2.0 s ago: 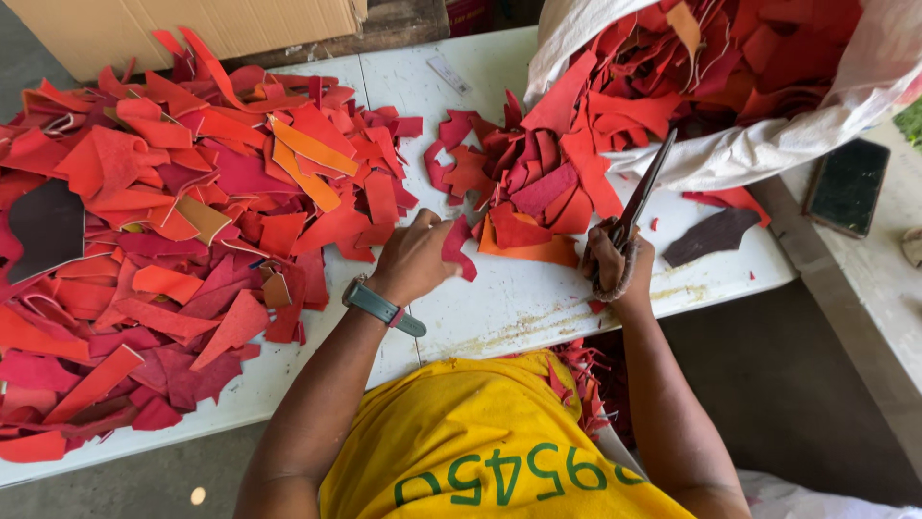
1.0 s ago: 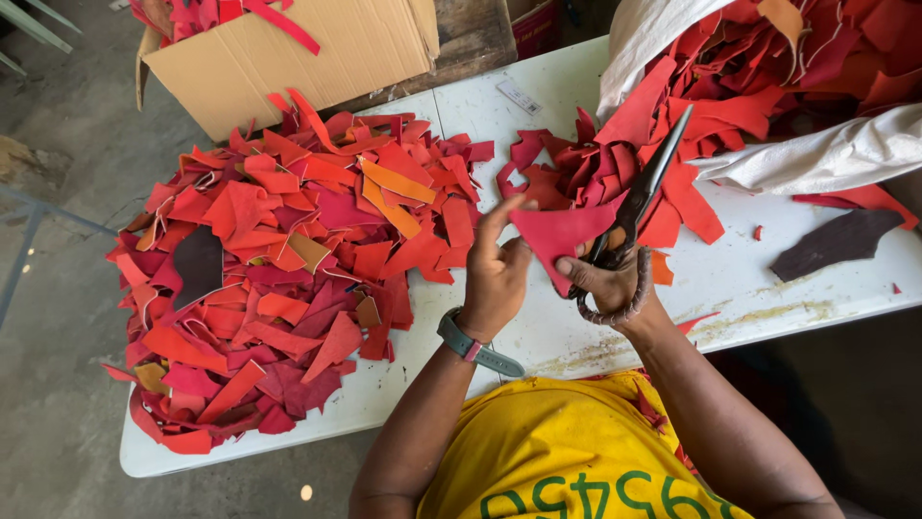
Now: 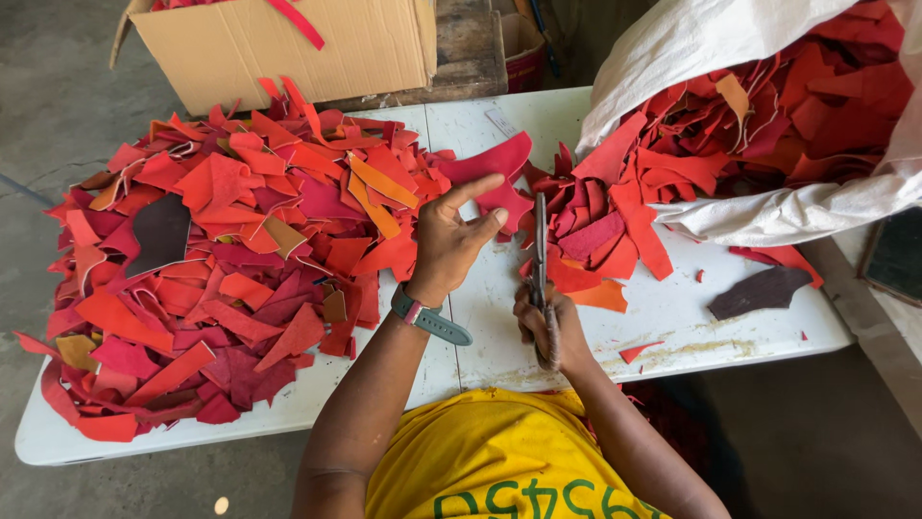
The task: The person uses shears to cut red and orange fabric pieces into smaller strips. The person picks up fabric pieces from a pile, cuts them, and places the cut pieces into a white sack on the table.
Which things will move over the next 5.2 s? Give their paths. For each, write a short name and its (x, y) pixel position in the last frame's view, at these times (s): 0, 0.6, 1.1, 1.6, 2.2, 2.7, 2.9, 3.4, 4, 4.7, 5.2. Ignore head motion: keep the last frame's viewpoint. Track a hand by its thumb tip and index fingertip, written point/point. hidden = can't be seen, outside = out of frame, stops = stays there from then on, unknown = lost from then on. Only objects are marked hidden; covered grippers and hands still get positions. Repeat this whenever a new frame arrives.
large metal shears: (540, 277) (537, 276) (534, 282) (539, 283) (563, 273) (572, 276) (609, 276) (611, 283) (571, 291) (548, 291) (550, 285)
crimson fabric piece: (493, 170) (514, 178) (510, 198) (510, 225) (531, 250) (378, 181) (351, 168) (283, 136) stops
jagged red fabric piece: (518, 210) (518, 210) (518, 210) (518, 210) (518, 210) (518, 210) (518, 210) (526, 203) (491, 213) (488, 240) (502, 272)
left hand: (503, 211)/(498, 175) (525, 222)/(524, 185) (520, 244)/(517, 206) (530, 253)/(528, 211) (551, 274)/(553, 237) (394, 181)/(371, 147) (355, 194)/(313, 172) (518, 220)/(526, 207) (497, 223)/(485, 195) (489, 241)/(489, 231) (504, 268)/(503, 255)
right hand: (520, 308)/(520, 306) (516, 300)/(517, 304) (516, 304)/(517, 306) (517, 300)/(512, 309) (535, 297)/(523, 312) (548, 297)/(554, 320) (586, 294)/(586, 316) (584, 297)/(584, 318) (557, 316)/(549, 325) (544, 311)/(552, 315) (542, 310)/(536, 320)

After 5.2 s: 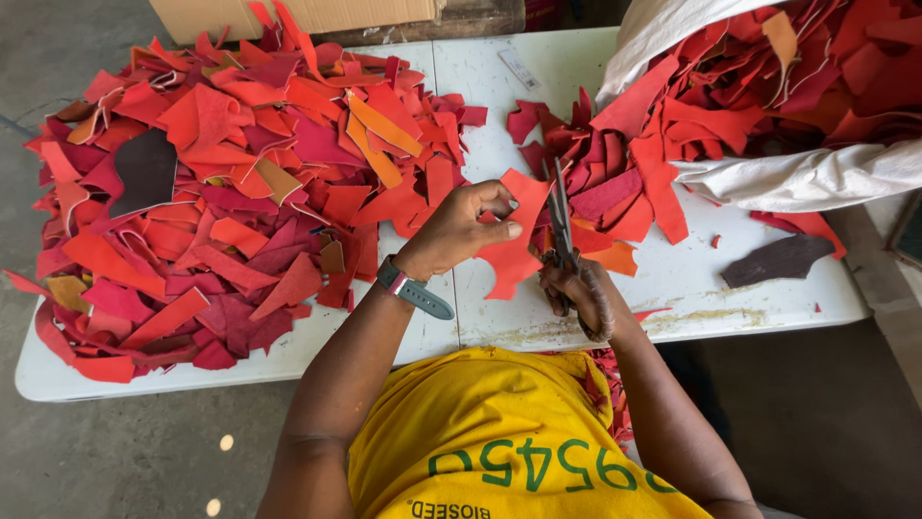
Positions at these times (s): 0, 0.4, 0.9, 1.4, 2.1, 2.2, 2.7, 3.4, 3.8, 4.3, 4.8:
large metal shears: (565, 245) (561, 245) (581, 242) (541, 265) (578, 239) (568, 243) (540, 245) (541, 237) (546, 242) (558, 237) (567, 231)
jagged red fabric piece: (516, 231) (499, 217) (485, 178) (509, 168) (499, 165) (481, 137) (496, 123) (501, 121) (515, 141) (526, 171) (535, 190)
left hand: (516, 226)/(516, 212) (493, 217)/(501, 198) (487, 176)/(480, 150) (479, 163)/(460, 147) (509, 211)/(512, 178) (500, 182)/(498, 149) (518, 173)/(509, 128) (523, 173)/(519, 135) (534, 192)/(531, 144) (548, 222)/(548, 170) (553, 244)/(555, 190)
right hand: (555, 271)/(548, 282) (556, 279)/(558, 282) (566, 278)/(557, 286) (531, 294)/(531, 310) (560, 269)/(541, 263) (552, 273)/(538, 268) (520, 271)/(516, 262) (520, 261)/(524, 271) (524, 263)/(523, 266) (533, 255)/(531, 271) (533, 251)/(528, 254)

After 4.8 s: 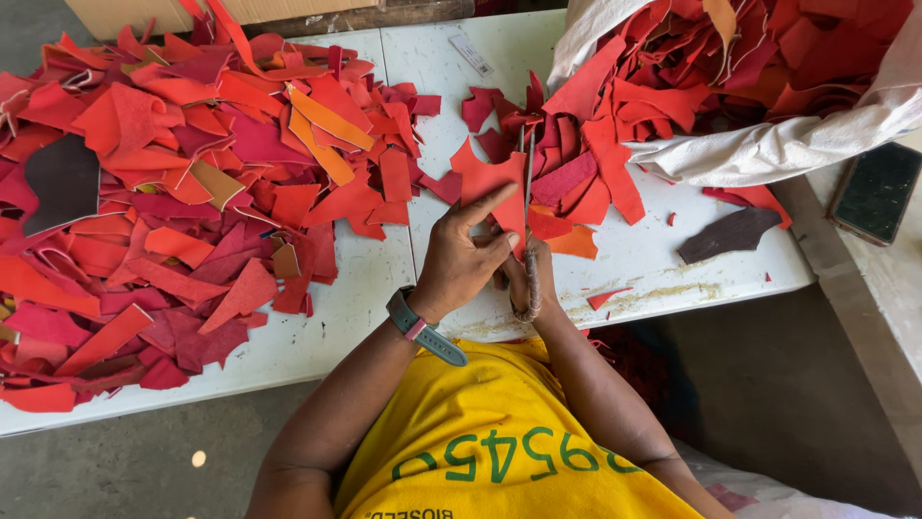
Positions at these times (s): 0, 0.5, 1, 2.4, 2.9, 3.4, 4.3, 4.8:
large metal shears: (527, 223) (530, 240) (537, 241) (628, 237) (606, 232) (543, 243) (503, 231) (506, 230)
jagged red fabric piece: (491, 185) (486, 179) (501, 216) (257, 134) stops
pointed red fabric piece: (549, 223) hidden hidden (550, 232) (502, 174) (462, 166) (466, 158) (480, 172)
left hand: (512, 238)/(512, 184) (460, 213)/(481, 203) (483, 239)/(500, 181) (521, 233)/(550, 219) (485, 191)/(478, 148) (466, 184)/(441, 142) (479, 184)/(474, 140) (484, 190)/(482, 154)
right hand: (495, 245)/(490, 248) (517, 275)/(515, 273) (523, 267)/(525, 285) (602, 249)/(598, 271) (567, 248)/(569, 271) (524, 271)/(522, 282) (487, 267)/(489, 278) (490, 268)/(490, 271)

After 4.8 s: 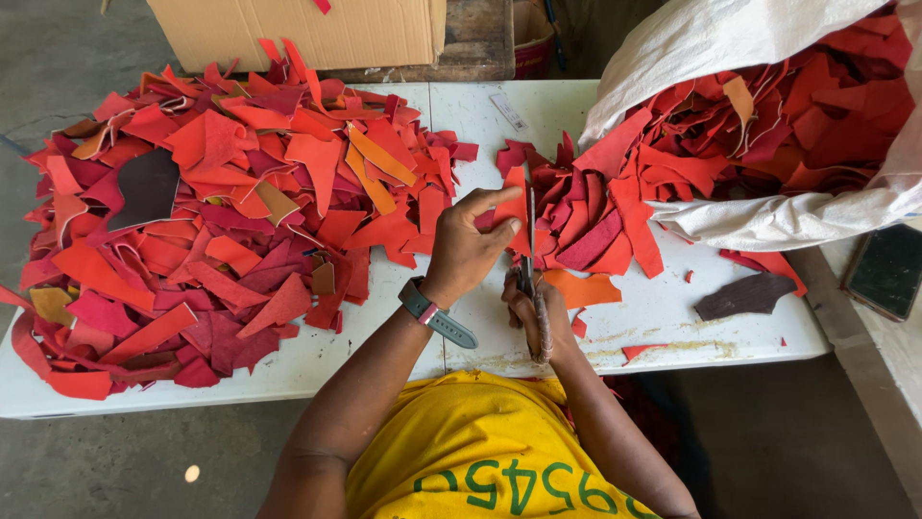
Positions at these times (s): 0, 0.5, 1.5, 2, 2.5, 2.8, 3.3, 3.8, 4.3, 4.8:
large metal shears: (530, 262) (539, 269) (630, 255) (671, 277) (671, 279) (662, 279) (605, 252) (624, 247) (615, 251) (591, 251)
pointed red fabric piece: (513, 206) (519, 228) (313, 118) (287, 117) stops
orange fabric piece: (582, 288) (582, 288) (582, 288) (600, 274) (560, 211) (523, 211) (554, 229) (547, 232) (534, 239) (528, 261)
left hand: (515, 223)/(515, 191) (524, 243)/(525, 198) (342, 141)/(303, 93) (573, 292)/(574, 274) (524, 235)/(525, 204) (505, 232)/(502, 192) (535, 264)/(532, 214) (509, 292)/(518, 261) (504, 303)/(512, 231) (503, 280)/(523, 231)
right hand: (513, 297)/(512, 300) (512, 286)/(509, 298) (597, 273)/(594, 296) (646, 284)/(637, 299) (641, 286)/(625, 294) (632, 287)/(618, 293) (556, 280)/(555, 278) (570, 269)/(571, 270) (556, 278)/(560, 275) (543, 295)/(552, 292)

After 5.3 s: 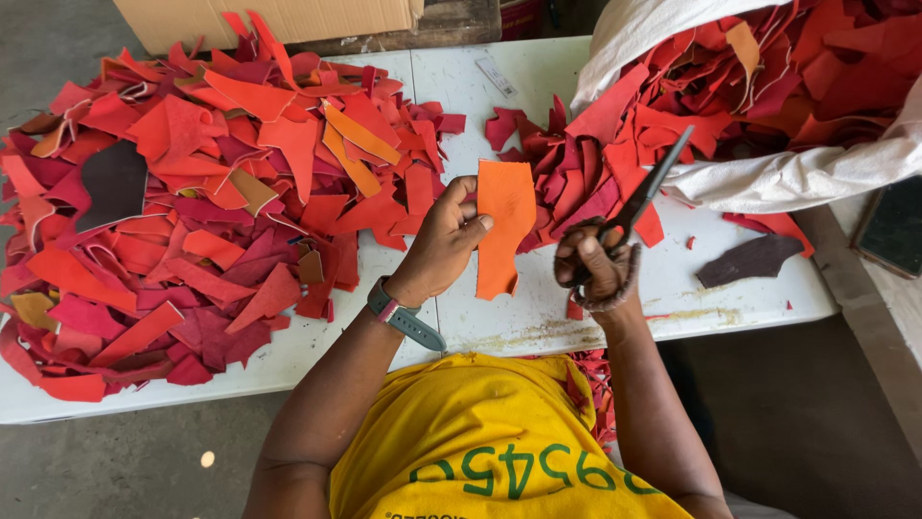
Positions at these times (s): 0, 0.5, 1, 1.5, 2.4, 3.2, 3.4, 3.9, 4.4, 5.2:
large metal shears: (624, 223) (577, 229) (567, 234) (565, 231) (601, 225) (501, 266) (503, 269) (569, 217) (574, 217) (499, 259)
orange fabric piece: (504, 223) (512, 231) (495, 218) (497, 221) (514, 267) (447, 137) (447, 155) (476, 182) (461, 187) (475, 172)
left hand: (492, 216)/(496, 190) (493, 232)/(485, 171) (490, 227)/(495, 194) (484, 218)/(476, 190) (509, 264)/(509, 243) (444, 174)/(439, 98) (450, 182)/(454, 126) (472, 217)/(476, 155) (483, 242)/(464, 164) (482, 245)/(472, 146)
right hand: (588, 241)/(574, 249) (521, 274)/(531, 259) (510, 273)/(520, 263) (514, 273)/(523, 263) (547, 248)/(557, 236) (490, 304)/(490, 299) (489, 301)/(487, 296) (497, 242)/(510, 229) (500, 243)/(515, 228) (481, 287)/(482, 289)

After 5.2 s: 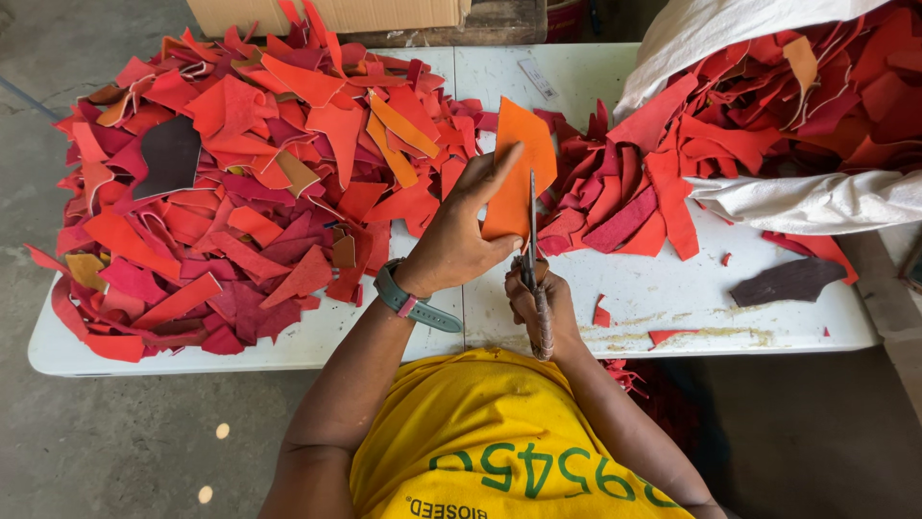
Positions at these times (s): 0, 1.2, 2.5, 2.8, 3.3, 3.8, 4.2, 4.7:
large metal shears: (532, 259) (533, 261) (554, 253) (600, 234) (611, 242) (555, 257) (532, 268) (536, 264)
orange fabric piece: (520, 167) (526, 177) (538, 239) (511, 198) (515, 205) (504, 163) stops
left hand: (518, 242)/(518, 142) (518, 207)/(525, 156) (537, 229)/(544, 182) (509, 213)/(506, 157) (519, 220)/(523, 184) (514, 218)/(518, 153) (522, 209)/(522, 135) (526, 216)/(524, 141)
right hand: (511, 286)/(512, 288) (508, 277)/(509, 291) (535, 268)/(520, 274) (547, 267)/(548, 256) (540, 268)/(555, 261) (531, 284)/(527, 281) (516, 290)/(514, 282) (519, 290)/(519, 292)

